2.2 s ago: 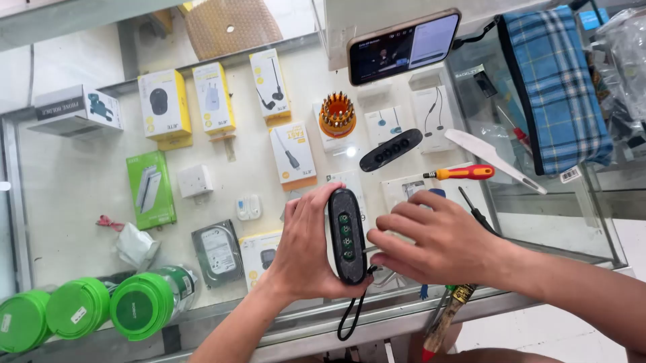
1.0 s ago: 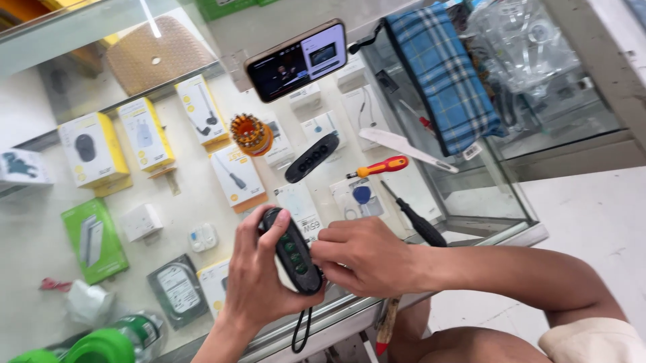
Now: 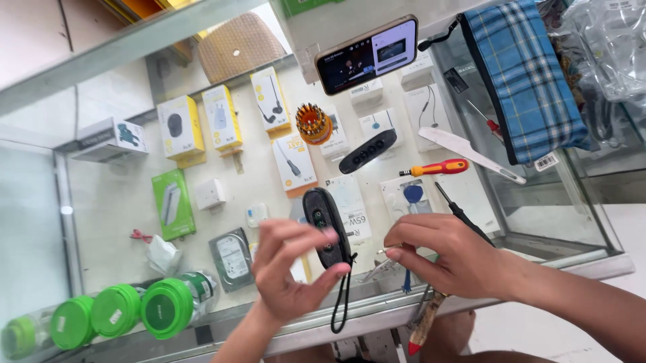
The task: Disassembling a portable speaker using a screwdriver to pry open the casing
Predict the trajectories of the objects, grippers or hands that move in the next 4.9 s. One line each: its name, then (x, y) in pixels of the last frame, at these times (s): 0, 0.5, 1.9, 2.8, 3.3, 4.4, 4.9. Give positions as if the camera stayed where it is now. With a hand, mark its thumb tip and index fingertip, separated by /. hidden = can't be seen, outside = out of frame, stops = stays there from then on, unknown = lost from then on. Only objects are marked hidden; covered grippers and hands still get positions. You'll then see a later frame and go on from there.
red and yellow screwdriver: (437, 168) (437, 168) (404, 256) (392, 257) (379, 252) (411, 237) (401, 246)
small metal screwdriver bit: (382, 251) (384, 263) (366, 261) (362, 261) (360, 255) (378, 241) (376, 244)
left hand: (348, 267)/(329, 238) (386, 268)/(381, 256) (356, 264)/(354, 262) (358, 265)/(355, 264) (350, 258)/(350, 257) (354, 278)/(317, 180) (335, 242)/(320, 178)
right hand: (390, 252)/(391, 254) (386, 266)/(384, 265) (414, 261)/(401, 245) (401, 262)/(382, 247) (396, 254)/(373, 247) (405, 240)/(392, 237) (392, 245)/(377, 238)

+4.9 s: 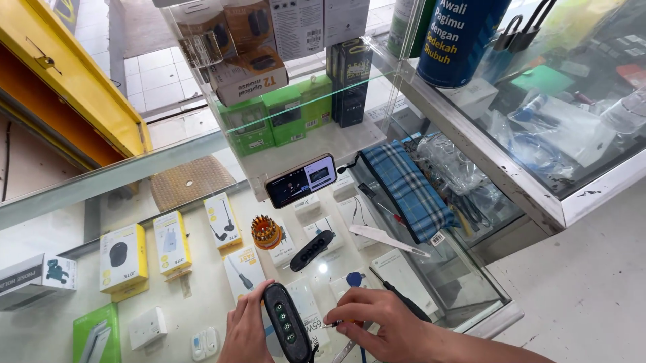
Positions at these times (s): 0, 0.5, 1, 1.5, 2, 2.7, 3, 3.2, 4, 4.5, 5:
black portable speaker with wrist strap: (287, 323) (295, 321) (299, 318) (303, 320) (297, 324) (297, 328) (296, 325) (297, 325) (298, 325) (300, 324) (302, 322)
red and yellow screwdriver: (346, 323) (342, 323) (359, 318) (339, 344) (347, 337) hidden hidden hidden hidden hidden hidden
small metal screwdriver bit: (325, 326) (322, 326) (331, 320) hidden hidden (315, 340) (319, 337) (320, 330) (323, 333) (323, 335) (324, 326)
left hand: (290, 346)/(271, 281) (286, 317)/(278, 279) (282, 315)/(276, 276) (297, 331)/(280, 278) outside/(277, 279) (335, 360)/(278, 285) (287, 318)/(276, 284) (336, 348)/(276, 283) (340, 350)/(278, 284) (311, 330)/(280, 286) (335, 361)/(279, 281)
right hand: (338, 324)/(326, 320) (332, 324)/(324, 320) (340, 322)/(329, 316) (335, 349)/(320, 340) (347, 342)/(327, 329) (334, 333)/(319, 334) (329, 332)/(323, 333) (334, 323)/(325, 327) (334, 326)/(330, 329) (335, 327)/(327, 332) (342, 325)/(328, 321)

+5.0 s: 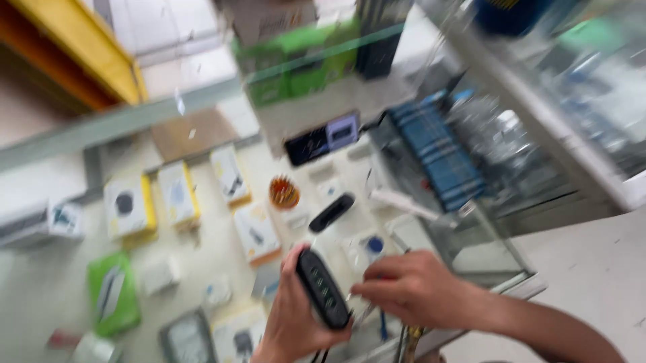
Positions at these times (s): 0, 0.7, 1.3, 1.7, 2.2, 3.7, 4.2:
black portable speaker with wrist strap: (322, 288) (321, 289) (319, 286) (315, 284) (313, 284) (305, 297) (310, 296)
left hand: (353, 326)/(299, 247) (349, 328)/(298, 248) (311, 280)/(296, 248) (304, 272)/(293, 250) (309, 274)/(290, 250) (345, 326)/(297, 252) (303, 275)/(295, 252)
right hand: (368, 297)/(353, 292) (354, 294)/(345, 292) (348, 284)/(363, 295) (344, 286)/(366, 295) (339, 289)/(359, 292) (345, 289)/(352, 291) (342, 292)/(347, 294)

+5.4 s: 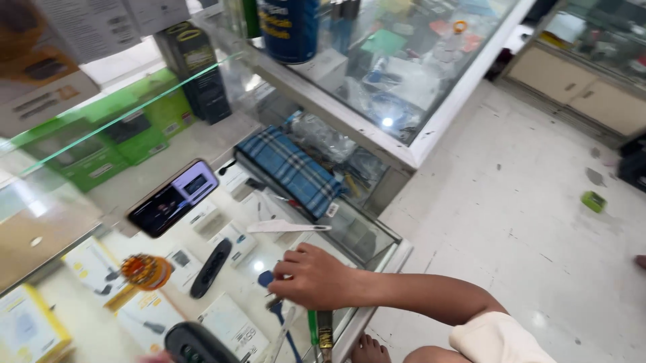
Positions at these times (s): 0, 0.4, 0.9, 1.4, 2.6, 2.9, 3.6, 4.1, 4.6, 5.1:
black portable speaker with wrist strap: hidden outside outside outside (204, 359) outside outside outside (208, 362) outside
red and yellow screwdriver: hidden (276, 289) (268, 303) (266, 305) (261, 318) (244, 324) hidden hidden hidden hidden
small metal screwdriver bit: hidden hidden hidden hidden (231, 351) (215, 359) hidden hidden hidden outside
right hand: (273, 285)/(277, 287) (263, 298)/(254, 304) (261, 316)/(243, 323) (261, 320)/(238, 328) (244, 340)/(234, 343) (227, 343)/(221, 353) (243, 333)/(250, 348) (239, 336)/(247, 347) (234, 336)/(242, 349) (211, 344)/(232, 346)

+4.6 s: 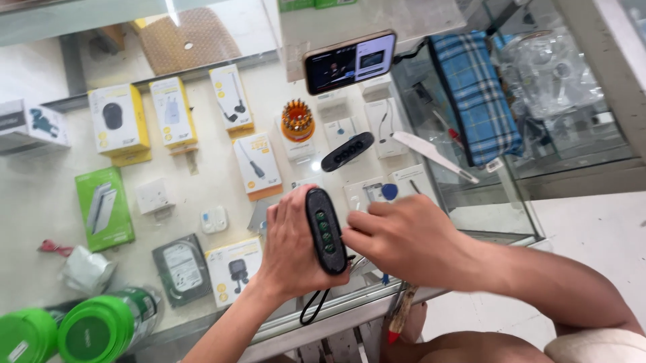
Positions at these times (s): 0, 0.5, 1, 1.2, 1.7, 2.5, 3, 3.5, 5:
red and yellow screwdriver: hidden hidden hidden hidden (376, 230) (398, 219) (364, 234) (389, 227) (378, 240)
left hand: (346, 264)/(314, 191) (342, 267)/(311, 187) (344, 264)/(313, 186) (345, 264)/(312, 187) (347, 264)/(313, 186) (346, 270)/(310, 191) (346, 275)/(313, 194) (349, 278)/(314, 199) (344, 273)/(306, 190)
right hand: (364, 226)/(368, 242) (350, 222)/(365, 235) (348, 228)/(356, 241) (347, 232)/(356, 241) (346, 234)/(353, 239) (363, 234)/(351, 228) (373, 229)/(361, 239) (364, 244)/(352, 235) (372, 241)/(354, 241)

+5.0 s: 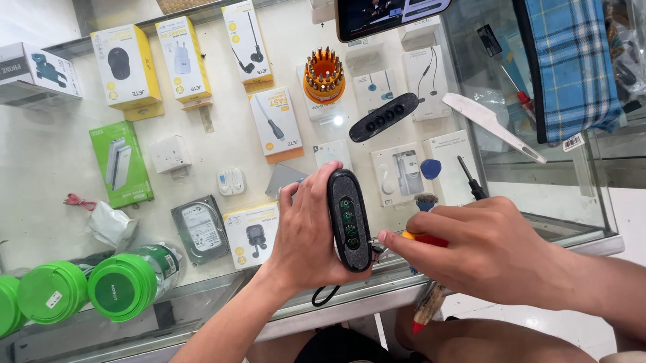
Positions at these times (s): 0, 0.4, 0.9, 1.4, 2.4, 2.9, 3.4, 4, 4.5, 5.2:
black portable speaker with wrist strap: (349, 220) (349, 220) (352, 220) (354, 220) (353, 220) (352, 220) (353, 220) (359, 231) (339, 225) (350, 229)
red and yellow screwdriver: (420, 238) (396, 238) hidden hidden (415, 235) (417, 239) (421, 244) (423, 249) (423, 242) (439, 254)
small metal screwdriver bit: (372, 240) (372, 240) (372, 241) (372, 241) (372, 242) (371, 243) (374, 243) (381, 253) (375, 238) (377, 257)
left hand: (372, 262)/(334, 168) (375, 254)/(339, 173) (372, 263)/(340, 173) (376, 263)/(340, 172) (377, 259)/(341, 173) (375, 258)/(341, 173) (375, 258)/(341, 171) (374, 276)/(352, 177) (365, 270)/(339, 172) (368, 280)/(347, 169)
right hand: (412, 238)/(391, 237) (417, 224)/(414, 247) (386, 231)/(395, 242) (383, 240)/(385, 239) (383, 244)/(388, 239) (382, 247)/(388, 241) (386, 248)/(392, 244) (408, 260)/(393, 247) (403, 241)/(394, 243) (409, 266)/(405, 257)

